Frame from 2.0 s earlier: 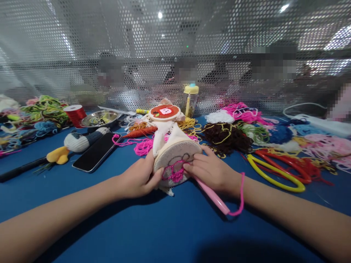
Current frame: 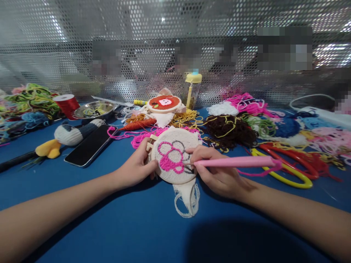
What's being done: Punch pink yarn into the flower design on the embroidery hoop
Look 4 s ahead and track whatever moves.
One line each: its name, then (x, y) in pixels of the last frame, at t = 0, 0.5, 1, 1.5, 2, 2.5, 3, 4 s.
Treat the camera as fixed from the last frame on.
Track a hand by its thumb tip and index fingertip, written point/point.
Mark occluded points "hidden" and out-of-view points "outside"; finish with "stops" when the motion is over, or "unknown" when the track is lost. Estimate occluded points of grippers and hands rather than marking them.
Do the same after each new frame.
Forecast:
pink punch needle with yarn: (233, 162) (231, 176) (227, 157) (218, 173) (213, 174) (209, 196) (206, 194) (238, 163)
left hand: (161, 161)/(162, 143) (162, 162)/(163, 145) (163, 162)/(162, 145) (164, 162)/(162, 146) (164, 162)/(164, 146) (161, 157)/(160, 144) (158, 148)/(162, 135) (156, 150)/(160, 137)
right hand: (195, 166)/(193, 166) (191, 169)/(193, 172) (190, 165)/(195, 169) (184, 176)/(191, 178) (189, 172)/(194, 178) (187, 170)/(185, 170) (185, 172)/(185, 174) (198, 166)/(202, 170)

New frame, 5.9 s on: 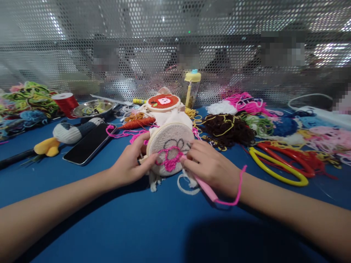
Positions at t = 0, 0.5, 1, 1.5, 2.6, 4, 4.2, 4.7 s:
pink punch needle with yarn: (205, 186) (222, 158) (233, 156) (215, 163) (209, 169) (224, 145) stops
left hand: (159, 155)/(159, 137) (158, 152)/(155, 143) stops
right hand: (185, 162)/(185, 166) (191, 154)/(195, 158) (195, 153)/(200, 158) (187, 157)/(195, 166) (192, 155)/(183, 156) (193, 148)/(196, 153) stops

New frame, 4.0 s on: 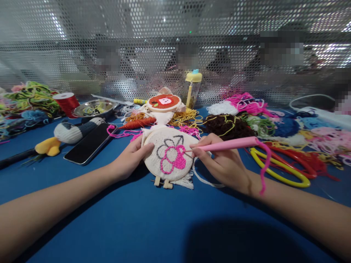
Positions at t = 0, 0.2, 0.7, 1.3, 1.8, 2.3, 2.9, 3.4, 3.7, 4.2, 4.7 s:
wooden embroidery hoop with pink flower design: (169, 154) (169, 154) (169, 154) (170, 155) (169, 155) (169, 154) (169, 155) (169, 155) (169, 155) (169, 156) (169, 161)
pink punch needle with yarn: (226, 145) (226, 145) (227, 145) (207, 177) (218, 174) (239, 155) (236, 155) (222, 176) (206, 187) (209, 181) (228, 176)
left hand: (155, 143)/(159, 137) (155, 144)/(159, 137) (156, 143)/(161, 136) (157, 151)/(163, 133) (154, 146)/(158, 133) (155, 145)/(158, 135) (155, 146)/(158, 133) (156, 148)/(161, 134) (160, 156)/(166, 135) (158, 149)/(161, 139) (160, 149)/(163, 138)
right hand: (194, 148)/(197, 154) (194, 149)/(197, 154) (192, 148)/(199, 155) (188, 161)/(184, 159) (191, 160)/(192, 161) (197, 148)/(206, 155) (196, 150)/(204, 155) (185, 164)/(194, 166) (189, 161)/(185, 164) (187, 166)/(182, 166) (190, 172)/(191, 175)

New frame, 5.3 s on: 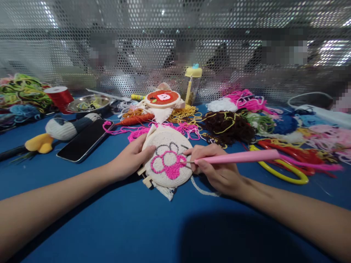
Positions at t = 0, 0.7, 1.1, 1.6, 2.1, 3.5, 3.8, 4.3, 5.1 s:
pink punch needle with yarn: (236, 157) (238, 172) (226, 177) (210, 195) (207, 194) (242, 150) (236, 151) (222, 163) (244, 153)
left hand: (158, 146)/(162, 136) (158, 146)/(162, 137) (159, 146)/(161, 135) (159, 157)/(153, 125) (161, 155)/(155, 127) (159, 154)/(159, 129) stops
right hand: (196, 164)/(194, 163) (193, 164)/(193, 167) (185, 173)/(192, 174) (182, 174)/(180, 168) (189, 169)/(183, 169) (205, 154)/(201, 154) (200, 155)/(197, 155) (186, 164)/(186, 163) (202, 158)/(201, 157)

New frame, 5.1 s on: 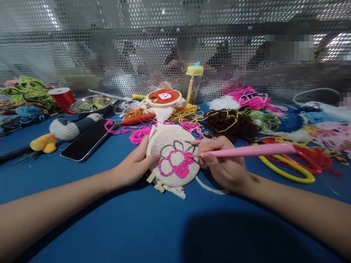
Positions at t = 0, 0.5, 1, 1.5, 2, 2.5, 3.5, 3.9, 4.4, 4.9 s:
wooden embroidery hoop with pink flower design: (174, 158) (174, 158) (173, 158) (169, 164) (183, 143) (176, 144) (176, 154) stops
pink punch needle with yarn: (247, 151) (245, 149) (213, 179) (214, 191) (217, 151) (210, 174) (232, 158) (238, 147) (236, 151) (238, 178)
left hand: (161, 152)/(160, 126) (161, 153)/(161, 127) (161, 154)/(159, 126) (158, 147)/(162, 135) (168, 172)/(172, 138) (163, 147)/(166, 136) (164, 152)/(164, 141) (164, 152)/(165, 139) (164, 152)/(165, 140) (165, 157)/(164, 134)
right hand: (203, 156)/(203, 155) (201, 153)/(201, 154) (184, 166)/(186, 163) (188, 171)/(186, 174) (193, 151)/(193, 152) (189, 159)/(185, 158) (193, 160)/(194, 165) (197, 154)/(199, 160) (193, 157)/(197, 165) (187, 174)/(206, 179)

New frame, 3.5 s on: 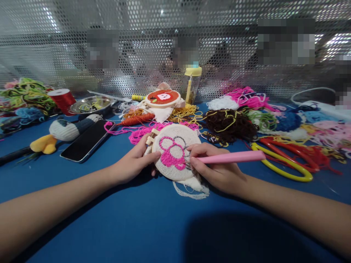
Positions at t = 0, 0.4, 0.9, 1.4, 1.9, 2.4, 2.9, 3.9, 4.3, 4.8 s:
pink punch needle with yarn: (229, 157) (235, 145) (233, 150) (235, 176) (210, 202) (210, 188) (213, 165) (236, 142) (230, 150) (224, 161)
left hand: (163, 152)/(163, 141) (163, 152)/(164, 138) (163, 152)/(164, 139) (163, 156)/(162, 134) (165, 160)/(165, 144) (165, 159)/(164, 146) (165, 155)/(164, 139) stops
right hand: (191, 159)/(192, 164) (195, 153)/(197, 159) (192, 156)/(195, 164) (185, 173)/(204, 178) (181, 177)/(183, 173) (179, 175)/(184, 171) (186, 168)/(187, 169) (198, 152)/(200, 158) (192, 161)/(198, 164) (188, 164)/(196, 170)

